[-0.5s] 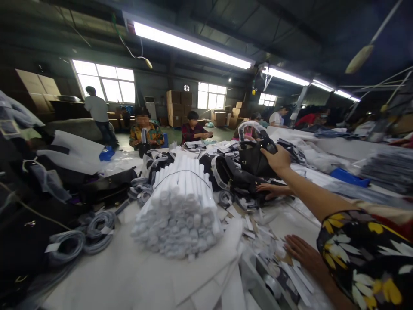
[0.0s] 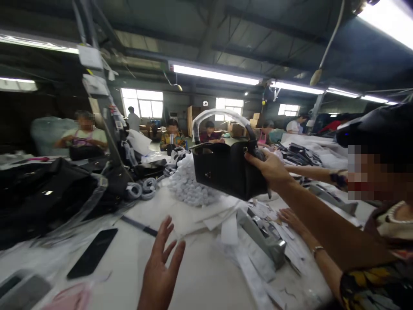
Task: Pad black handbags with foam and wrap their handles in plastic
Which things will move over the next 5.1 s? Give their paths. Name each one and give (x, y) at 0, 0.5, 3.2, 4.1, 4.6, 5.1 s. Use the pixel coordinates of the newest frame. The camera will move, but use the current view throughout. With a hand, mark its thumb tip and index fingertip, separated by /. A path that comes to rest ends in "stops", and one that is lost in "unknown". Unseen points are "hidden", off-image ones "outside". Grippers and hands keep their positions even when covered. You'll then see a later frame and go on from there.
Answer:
black handbag with gold clasp: (229, 170) outside (173, 306) stops
right hand: (246, 152)/(246, 151) (217, 250)/(214, 260) outside/(184, 308) (218, 218)/(211, 208) (161, 206)/(167, 200) (161, 197)/(161, 197)

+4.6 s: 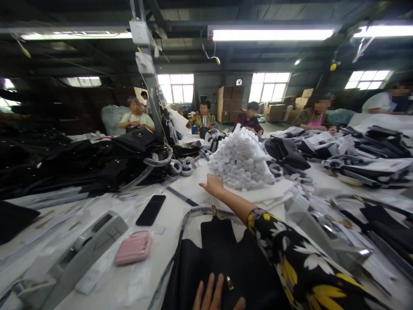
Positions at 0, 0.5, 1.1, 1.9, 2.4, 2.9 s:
wide white foam sheet: (197, 185) (197, 183) (218, 267) (225, 275) (226, 274) (223, 272)
right hand: (201, 184)/(206, 179) (205, 175)/(203, 175) outside/(230, 290) outside/(234, 303) outside/(237, 299) (247, 301)/(228, 284)

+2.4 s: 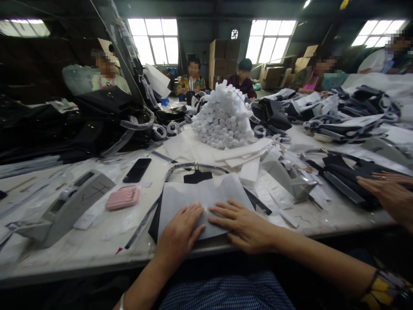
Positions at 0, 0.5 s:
right hand: (228, 235)/(208, 218) (217, 219)/(204, 211)

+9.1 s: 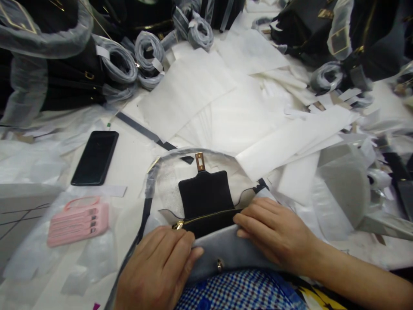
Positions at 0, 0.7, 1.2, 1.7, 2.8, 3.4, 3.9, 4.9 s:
black handbag with gold clasp: (212, 245) (213, 237) (213, 245) (212, 224) (211, 250) (210, 246) (209, 252) (213, 246)
wide white foam sheet: (216, 251) (215, 241) (214, 248) (220, 245) (210, 247) stops
narrow white foam strip: hidden hidden hidden hidden (387, 268) (387, 268) (387, 268) (223, 295)
left hand: (196, 246)/(194, 237) (203, 242)/(210, 226) (214, 276)/(219, 238) (217, 281)/(220, 241) (208, 302)/(235, 294) outside/(235, 296) outside/(233, 293) (220, 301)/(228, 279)
right hand: (240, 228)/(231, 222) (231, 234)/(222, 224) (233, 267)/(221, 226) (201, 174)/(198, 164) (226, 257)/(214, 252) (219, 258)/(215, 254) (229, 250)/(228, 233) (230, 271)/(213, 248)

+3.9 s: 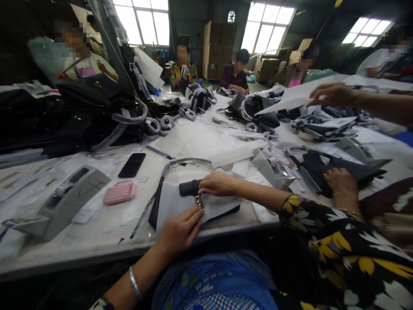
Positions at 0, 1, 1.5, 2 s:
narrow white foam strip: (230, 157) (197, 198) (198, 202) (205, 201)
left hand: (198, 223)/(205, 211) (200, 225)/(204, 212) (196, 225)/(204, 215) (202, 214)/(205, 196)
right hand: (202, 188)/(203, 187) (205, 208)/(195, 195) (202, 215)/(194, 196) (201, 214)/(195, 193)

